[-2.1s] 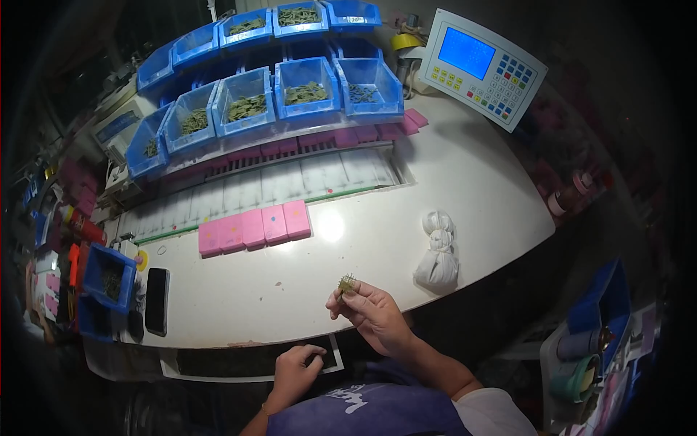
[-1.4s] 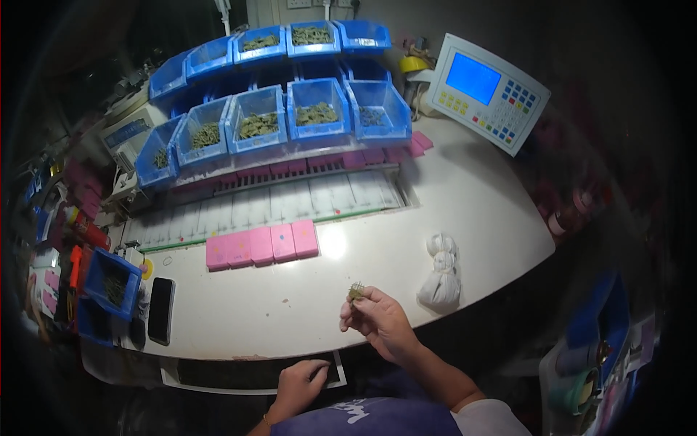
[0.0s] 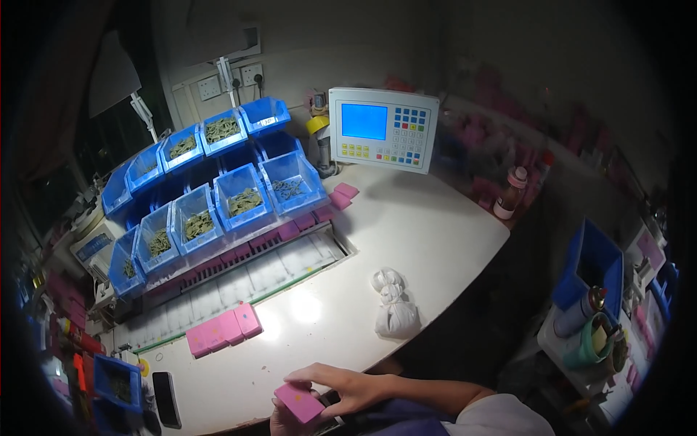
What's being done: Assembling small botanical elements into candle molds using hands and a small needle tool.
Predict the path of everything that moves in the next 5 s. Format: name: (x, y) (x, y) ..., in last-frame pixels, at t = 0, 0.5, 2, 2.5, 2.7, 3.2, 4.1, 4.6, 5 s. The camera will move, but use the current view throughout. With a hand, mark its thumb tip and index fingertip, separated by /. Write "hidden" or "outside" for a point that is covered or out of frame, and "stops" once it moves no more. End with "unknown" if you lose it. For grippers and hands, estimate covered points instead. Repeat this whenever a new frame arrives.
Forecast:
pink rubber mold: (300, 402) (307, 379) (307, 388) (288, 385) (289, 385) (290, 384) (292, 385) (310, 401) (297, 390)
green wax piece with stem: hidden hidden hidden (320, 366) (317, 363) (315, 364) (311, 345) stops
white knotted cloth pouch: (394, 305) (394, 305) (394, 305) (394, 305) (394, 305) (394, 305) (385, 299) (301, 364) (328, 381)
left hand: (284, 398)/(301, 386) (321, 387)/(305, 370) (276, 368)/(307, 370) (252, 360)/(286, 364) (253, 360)/(286, 364) (255, 361)/(286, 363) (256, 362)/(287, 356) (268, 369)/(298, 362) (266, 369)/(289, 356)
right hand: (320, 415)/(287, 378) (314, 380)/(301, 366) (311, 376)/(303, 367) (328, 359)/(328, 354) (328, 357)/(328, 353) (328, 359)/(327, 355) (386, 306)/(377, 279) (334, 376)/(300, 374) (371, 393)/(335, 390)

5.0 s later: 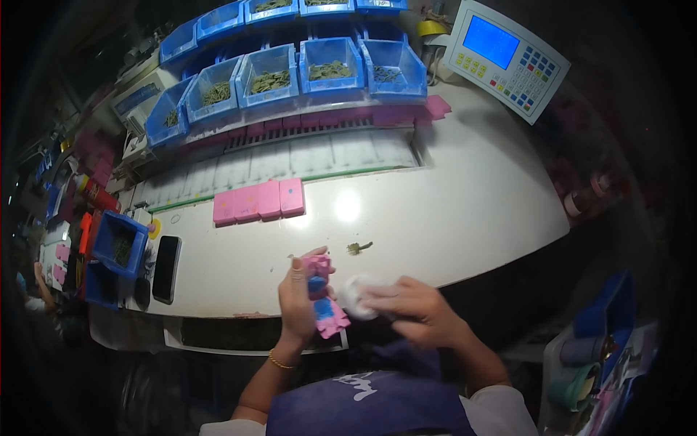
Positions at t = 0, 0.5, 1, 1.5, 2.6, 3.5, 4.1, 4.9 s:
pink rubber mold: (322, 296) (375, 291) (376, 299) (360, 295) (280, 277) (196, 168) stops
green wax piece with stem: (356, 249) (356, 249) (356, 249) (356, 249) (356, 249) (370, 234) (368, 261) (370, 260)
white knotted cloth pouch: (359, 296) (440, 263) stops
left hand: (297, 260)/(326, 252) (334, 300)/(349, 268) (361, 314)/(357, 293) (345, 307)/(350, 290) (295, 290)/(270, 263) (306, 213)/(310, 213) (356, 272)/(361, 269) (355, 278)/(362, 277)
right hand: (397, 327)/(364, 310) (361, 307)/(355, 280) (365, 310)/(367, 293) (361, 306)/(368, 289) (360, 258)/(361, 242) (374, 240)/(363, 242) (368, 267)/(360, 263) (367, 269)/(358, 267)

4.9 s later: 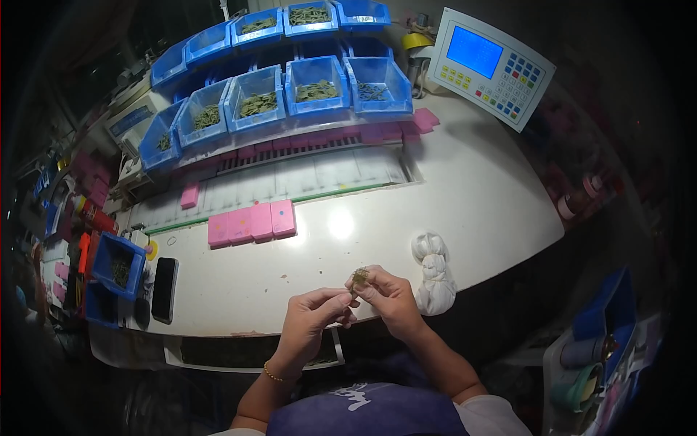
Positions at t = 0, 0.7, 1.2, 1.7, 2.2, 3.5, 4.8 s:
pink rubber mold with blue dot: (283, 218) (283, 218) (283, 218) (283, 218) (283, 218) (283, 218) (329, 298)
left hand: (345, 297)/(353, 296) (345, 295)/(352, 300) (345, 294)/(346, 298) (352, 325)/(349, 325) (309, 344)/(309, 341) (308, 81)/(295, 83) (337, 315)/(325, 283)
right hand: (357, 287)/(349, 286) (357, 286)/(349, 288) (356, 288)/(349, 286) (362, 286)/(353, 284) (361, 287)/(348, 283) (372, 279)/(369, 274) (334, 304)/(325, 282)

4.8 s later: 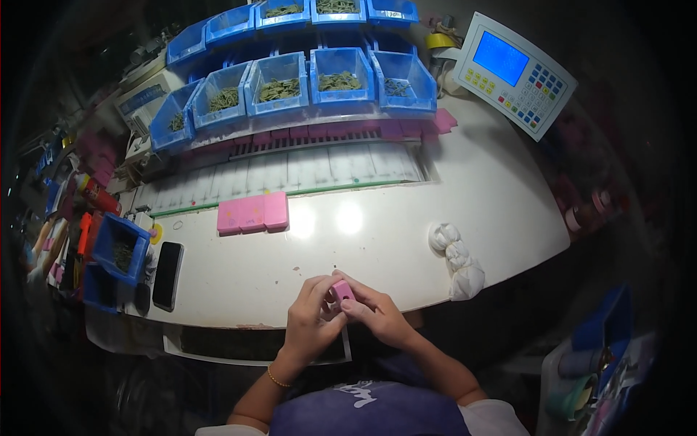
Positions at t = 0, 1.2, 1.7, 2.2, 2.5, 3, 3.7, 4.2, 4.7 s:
white knotted cloth pouch: (458, 261) (458, 261) (458, 261) (458, 261) (458, 261) (458, 261) (348, 276) (355, 317) (444, 257)
pink rubber mold with blue dot: (342, 293) (325, 313) (334, 315) (339, 317) (339, 318) (315, 298) (329, 316) (323, 297) (348, 297)
left hand: (349, 310)/(340, 278) (303, 283)/(329, 295) (323, 285)/(339, 297) (329, 286)/(345, 298) (335, 286)/(342, 300) (297, 257)/(326, 271) (306, 270)/(339, 282) (299, 257)/(330, 270) (317, 277)/(350, 279)
right hand: (348, 300)/(339, 276) (340, 307)/(329, 289) (352, 307)/(352, 305) (355, 304)/(351, 294) (353, 302)/(353, 293) (415, 251)/(412, 231) (371, 298)/(347, 283) (387, 347)/(357, 326) (352, 297)/(354, 265)

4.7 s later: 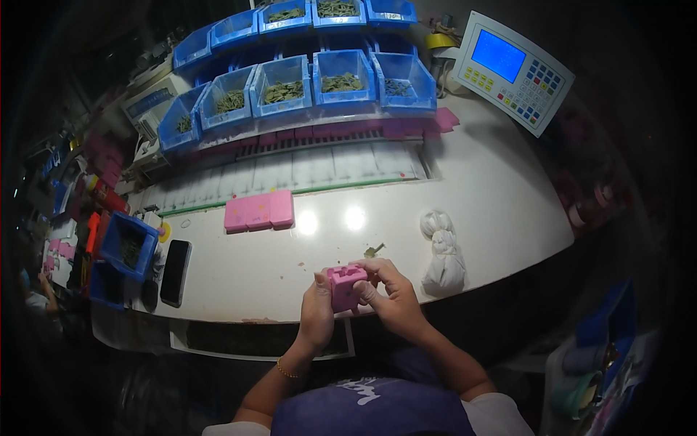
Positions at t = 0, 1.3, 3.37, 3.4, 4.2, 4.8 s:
pink rubber mold with blue dot: (346, 288) (285, 249) (216, 178) stops
green wax piece with stem: (371, 252) (368, 254) (371, 275) (370, 275) (377, 271) (372, 280)
left hand: (318, 271)/(352, 274) (298, 259)/(281, 238) (354, 292)/(368, 297) (354, 292)/(368, 297) (330, 326)/(326, 327) (352, 300)/(358, 295)
right hand: (353, 291)/(356, 260) (381, 257)/(383, 251) (371, 288)/(364, 281) (370, 289)/(364, 281) (374, 285)/(363, 278) (371, 293)/(361, 285)

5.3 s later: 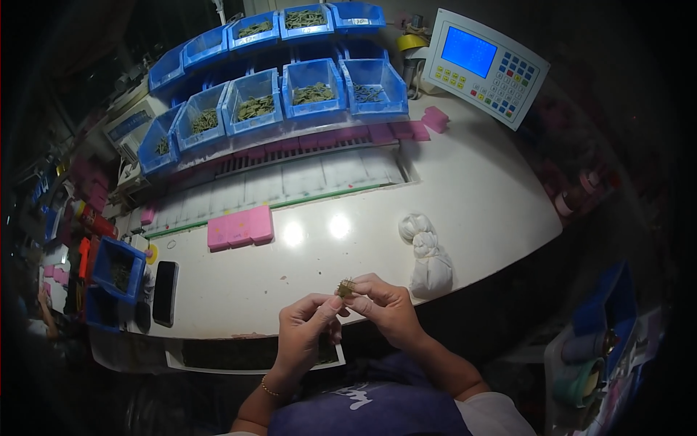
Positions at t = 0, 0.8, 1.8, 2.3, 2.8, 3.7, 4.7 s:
green wax piece with stem: (345, 290) (337, 284) (336, 279) hidden hidden hidden hidden
pink rubber mold: (260, 223) (260, 223) (260, 223) (260, 223) (260, 223) (216, 296) (328, 304)
left hand: (336, 302)/(344, 307) (327, 299)/(337, 308) (327, 296)/(335, 302) (297, 98)/(289, 105) (291, 113)/(280, 117) (198, 287)/(210, 274) (340, 316)/(322, 289)
right hand: (349, 303)/(342, 291) (313, 357)/(307, 350) (363, 290)/(358, 280) (382, 274)/(379, 266) (385, 276)/(381, 268) (260, 337)/(250, 306) (336, 317)/(329, 287)

